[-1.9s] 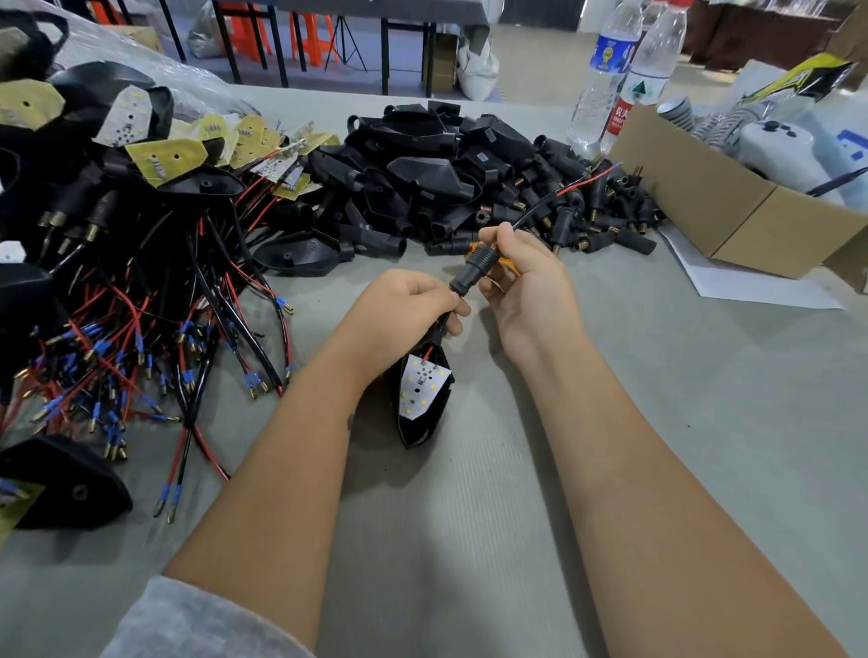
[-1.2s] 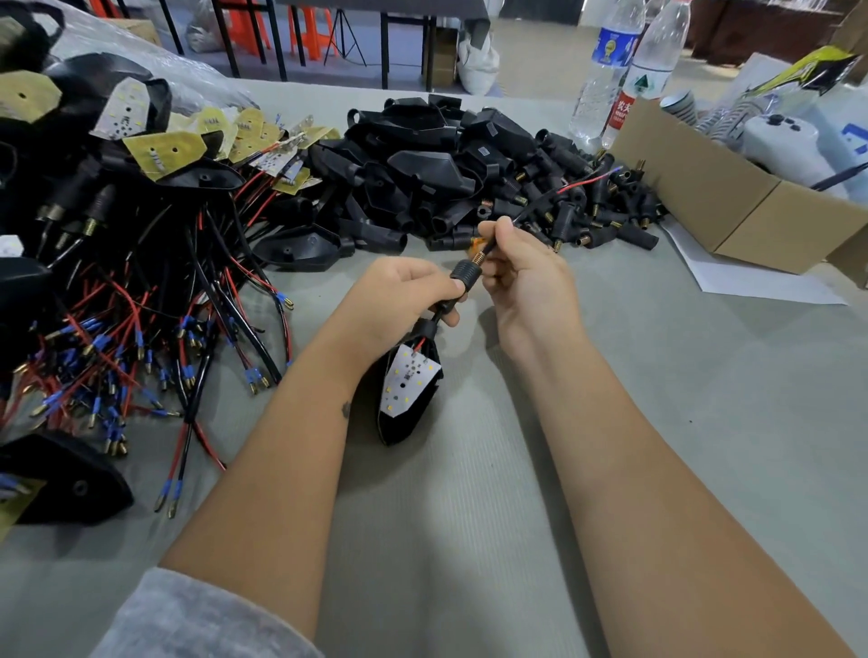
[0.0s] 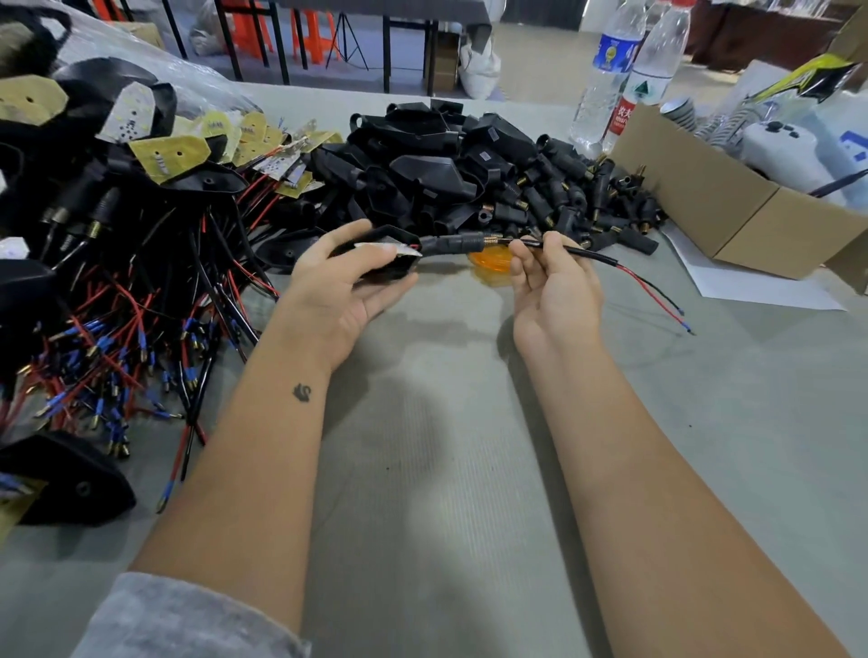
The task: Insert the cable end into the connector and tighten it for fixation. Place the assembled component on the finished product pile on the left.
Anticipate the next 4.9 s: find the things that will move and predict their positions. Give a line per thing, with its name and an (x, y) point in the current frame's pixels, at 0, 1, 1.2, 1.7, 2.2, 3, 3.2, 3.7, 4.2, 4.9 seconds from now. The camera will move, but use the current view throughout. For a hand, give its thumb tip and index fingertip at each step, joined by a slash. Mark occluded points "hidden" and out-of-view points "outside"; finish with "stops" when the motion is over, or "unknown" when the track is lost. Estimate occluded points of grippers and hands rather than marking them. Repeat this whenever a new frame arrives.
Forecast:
black lamp housing with LED board, cable and connector: (396, 254) (401, 260) (404, 265) (406, 268) (413, 268) (415, 266) (418, 267) (413, 264) (398, 217) outside
left hand: (389, 252)/(380, 230) (392, 270)/(388, 232) (387, 250)/(406, 239) (376, 250)/(409, 242) (383, 245)/(407, 253) (409, 243)/(411, 227) (413, 235)/(412, 212) (397, 237)/(398, 218) (371, 221)/(389, 223) (335, 225)/(382, 234)
right hand: (544, 235)/(547, 238) (426, 268)/(422, 252) (418, 271)/(418, 247) (406, 284)/(415, 257) (408, 288)/(420, 258) (422, 258)/(419, 244) (425, 258)/(429, 264) (404, 272)/(407, 250) (385, 228)/(382, 231) outside

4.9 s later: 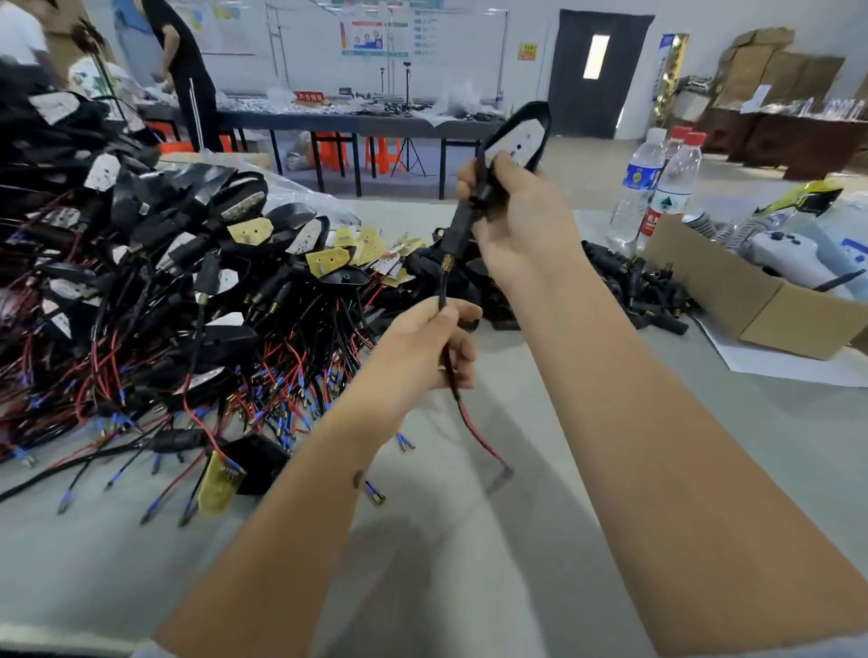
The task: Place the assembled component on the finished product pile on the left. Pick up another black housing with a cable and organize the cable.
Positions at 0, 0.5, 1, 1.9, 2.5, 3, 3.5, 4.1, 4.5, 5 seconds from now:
black lamp housing with LED board, cable and connector: (499, 160) (375, 156) (180, 145) (278, 209) stops
LED board with black cable: hidden hidden hidden hidden (363, 306) (364, 298) (482, 302) (478, 341) (483, 339) (562, 323)
left hand: (448, 309)/(478, 315) (311, 225)/(320, 243) (139, 196)/(150, 210) (385, 314)/(378, 292) (353, 308)/(363, 280) (378, 278)/(381, 282) (491, 298)/(498, 301) (437, 351)/(430, 373) (435, 359)/(438, 357) (423, 338)/(437, 356)
right hand: (489, 157)/(482, 153) (396, 179)/(403, 181) (229, 166)/(257, 148) (464, 355)/(451, 355) (462, 355)/(448, 362) (464, 354)/(449, 359) (462, 338)/(454, 326) (537, 313)/(518, 322) (560, 310)/(537, 318) (602, 310)/(596, 320)

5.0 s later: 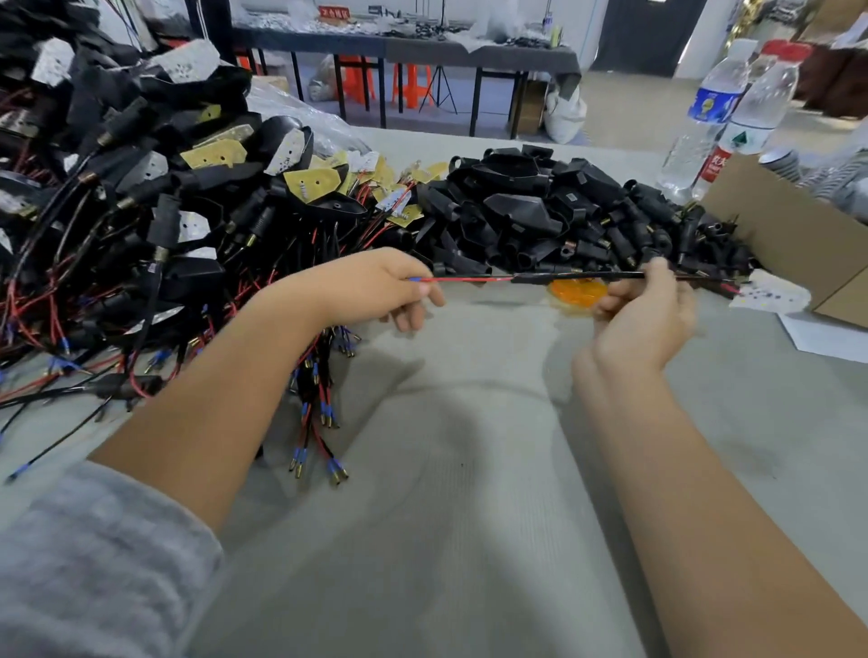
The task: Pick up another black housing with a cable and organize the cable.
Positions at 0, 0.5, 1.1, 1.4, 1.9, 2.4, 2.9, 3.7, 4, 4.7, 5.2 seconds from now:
LED board with black cable: (597, 277) (669, 322) (687, 328) (681, 330) (680, 329) (675, 323) (675, 326) (655, 322) (646, 327) (580, 290) (533, 292)
black plastic lamp housing: hidden (489, 264) (471, 285) (483, 295) (510, 306) (491, 287) (493, 273) (513, 243) (527, 251) (506, 270) (511, 284)
left hand: (423, 285)/(438, 308) (500, 306)/(514, 256) (489, 302)/(470, 271) (499, 317)/(497, 309) (493, 296)/(502, 295) (459, 288)/(460, 263) (464, 274)/(467, 262) (487, 269)/(480, 247) (498, 269)/(488, 241) (429, 249)/(462, 243) (417, 243)/(453, 241)
right hand: (651, 264)/(641, 276) (571, 267)/(551, 278) (577, 265)/(556, 283) (552, 276)/(551, 277) (558, 280)/(552, 279) (556, 270)/(553, 270) (551, 276)/(551, 274) (535, 273)/(528, 267) (519, 277)/(515, 269) (515, 282)/(505, 278) (547, 295)/(541, 277)

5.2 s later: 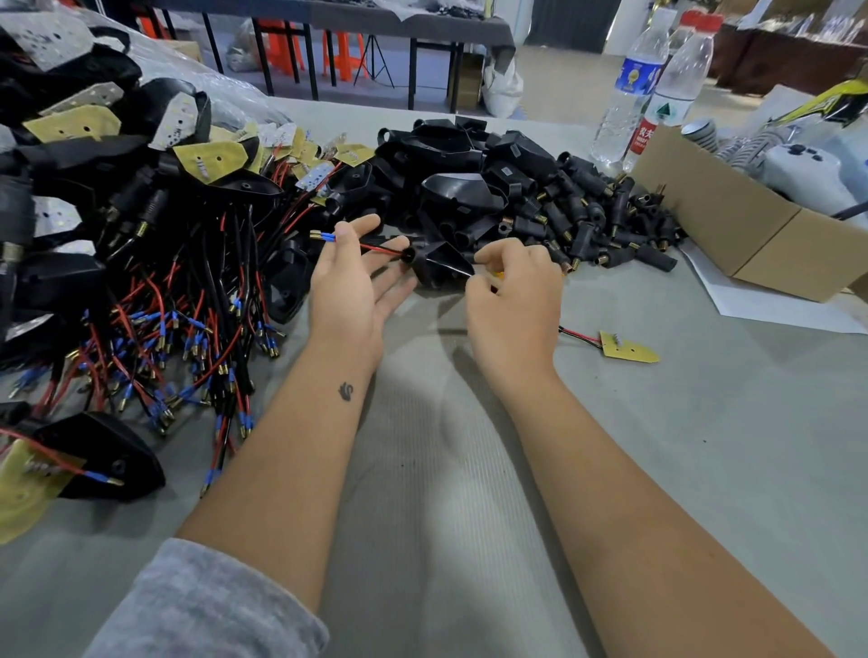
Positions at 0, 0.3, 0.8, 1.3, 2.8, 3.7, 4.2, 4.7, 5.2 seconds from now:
LED board with black cable: (468, 273) (459, 283) (419, 247) (384, 245) (299, 223) (287, 234) (288, 245) (298, 245) (303, 250)
black plastic lamp housing: (445, 266) (443, 270) (455, 278) (456, 283) (423, 255) (443, 258) (452, 266) (461, 256) (472, 262)
left hand: (339, 225)/(380, 221) (339, 224)/(379, 222) (406, 241)/(430, 242) (414, 256)/(427, 244) (337, 229)/(359, 223) (358, 229)/(369, 231) (438, 248)/(432, 234) (438, 251)/(436, 228) (443, 255)/(445, 234)
right hand: (483, 275)/(475, 257) (474, 276)/(462, 275) (470, 287)/(460, 268) (475, 294)/(461, 283) (479, 305)/(482, 253) (462, 262)/(453, 278) (471, 262)/(465, 262) (481, 258)/(473, 267) (481, 251)/(502, 261)

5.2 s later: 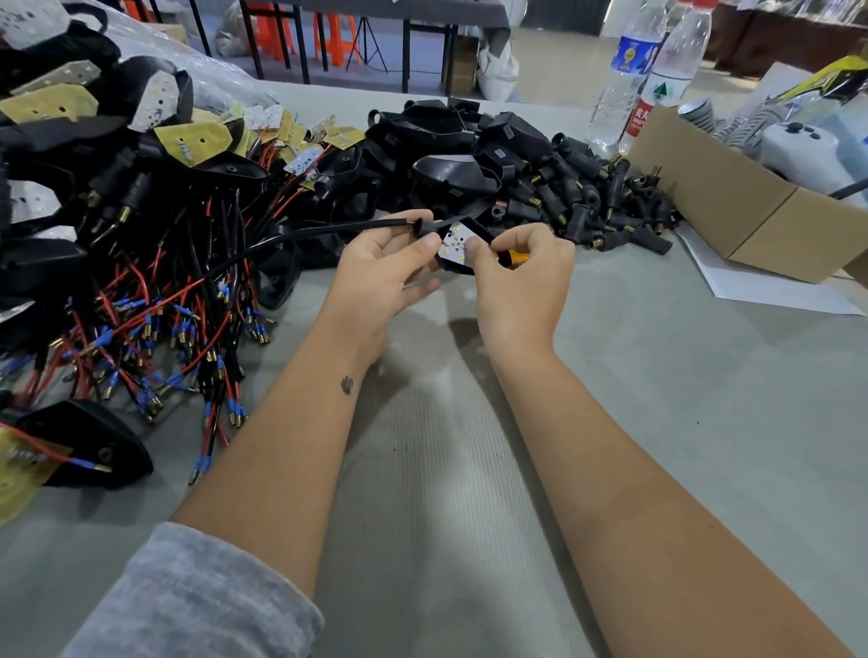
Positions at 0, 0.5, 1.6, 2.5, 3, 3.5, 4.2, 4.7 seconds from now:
LED board with black cable: (292, 235) (287, 221) (451, 218) (504, 195) (502, 200) (459, 214) (473, 213) (480, 206)
black plastic lamp housing: (464, 246) (442, 280) (438, 369) (444, 360) (441, 360) (439, 347) (446, 326) (441, 329)
left hand: (435, 238)/(436, 217) (408, 217)/(429, 224) (482, 270)/(482, 309) (487, 281)/(486, 323) (472, 282)/(479, 309) (461, 260)/(462, 291) (458, 258)/(461, 294) (453, 254)/(436, 295)
right hand: (474, 234)/(495, 244) (445, 269)/(442, 260) (462, 239)/(453, 256) (490, 232)/(488, 243) (476, 232)/(475, 247) (454, 241)/(445, 262) (461, 235)/(453, 266) (468, 234)/(459, 257)

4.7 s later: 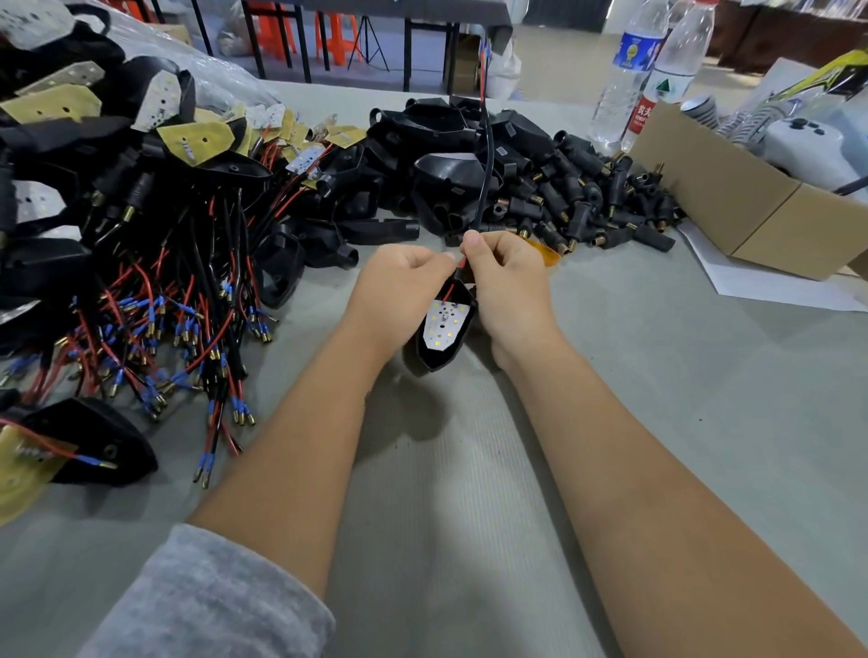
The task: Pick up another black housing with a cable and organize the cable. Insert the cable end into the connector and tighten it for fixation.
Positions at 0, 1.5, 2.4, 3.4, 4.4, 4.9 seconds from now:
LED board with black cable: (481, 204) (388, 277) (378, 323) (361, 382) stops
black plastic lamp housing: (443, 327) (495, 412) (506, 420) (393, 539) (375, 558) (376, 557)
black cylindrical connector: hidden hidden hidden (473, 261) (463, 239) (454, 242)
orange plastic lens: (544, 252) (544, 252) (544, 252) (539, 228) stops
left hand: (455, 252)/(438, 293) (300, 211)/(323, 206) (293, 218)/(317, 213) (411, 244)/(425, 246) (389, 229)/(398, 233) (416, 231)/(415, 220)
right hand: (470, 232)/(461, 256) (398, 296)/(410, 326) (460, 265)/(453, 281) (454, 273)/(472, 254) (478, 222)/(464, 237) (475, 216)/(464, 234)

